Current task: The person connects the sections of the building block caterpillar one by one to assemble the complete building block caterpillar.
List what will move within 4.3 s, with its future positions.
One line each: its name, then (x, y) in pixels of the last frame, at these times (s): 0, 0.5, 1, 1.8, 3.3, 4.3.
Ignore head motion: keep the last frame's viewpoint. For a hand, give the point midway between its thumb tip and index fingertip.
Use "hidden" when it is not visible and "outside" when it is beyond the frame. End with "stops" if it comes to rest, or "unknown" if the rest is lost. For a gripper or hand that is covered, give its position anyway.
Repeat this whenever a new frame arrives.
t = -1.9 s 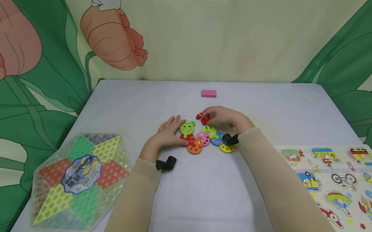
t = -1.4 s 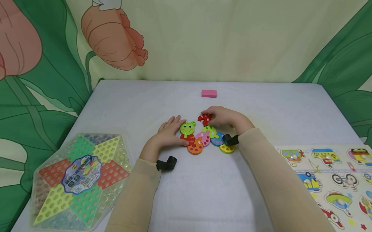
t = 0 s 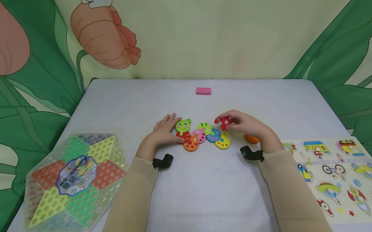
red caterpillar block: (223, 122) (230, 129) (228, 132) stops
pink dotted caterpillar block: hidden (232, 118) (232, 118) (232, 118) (235, 120) (241, 117)
right hand: (225, 123) (233, 126) (232, 131) (231, 134) (236, 119) (240, 116)

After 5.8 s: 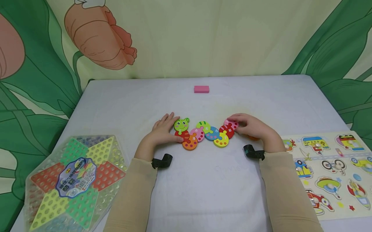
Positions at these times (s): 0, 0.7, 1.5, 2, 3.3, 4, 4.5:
orange caterpillar tail block: (254, 134) (254, 134) (254, 132) (247, 131) (242, 129) stops
right hand: (234, 125) (247, 116) (254, 134) (248, 133) (245, 128) stops

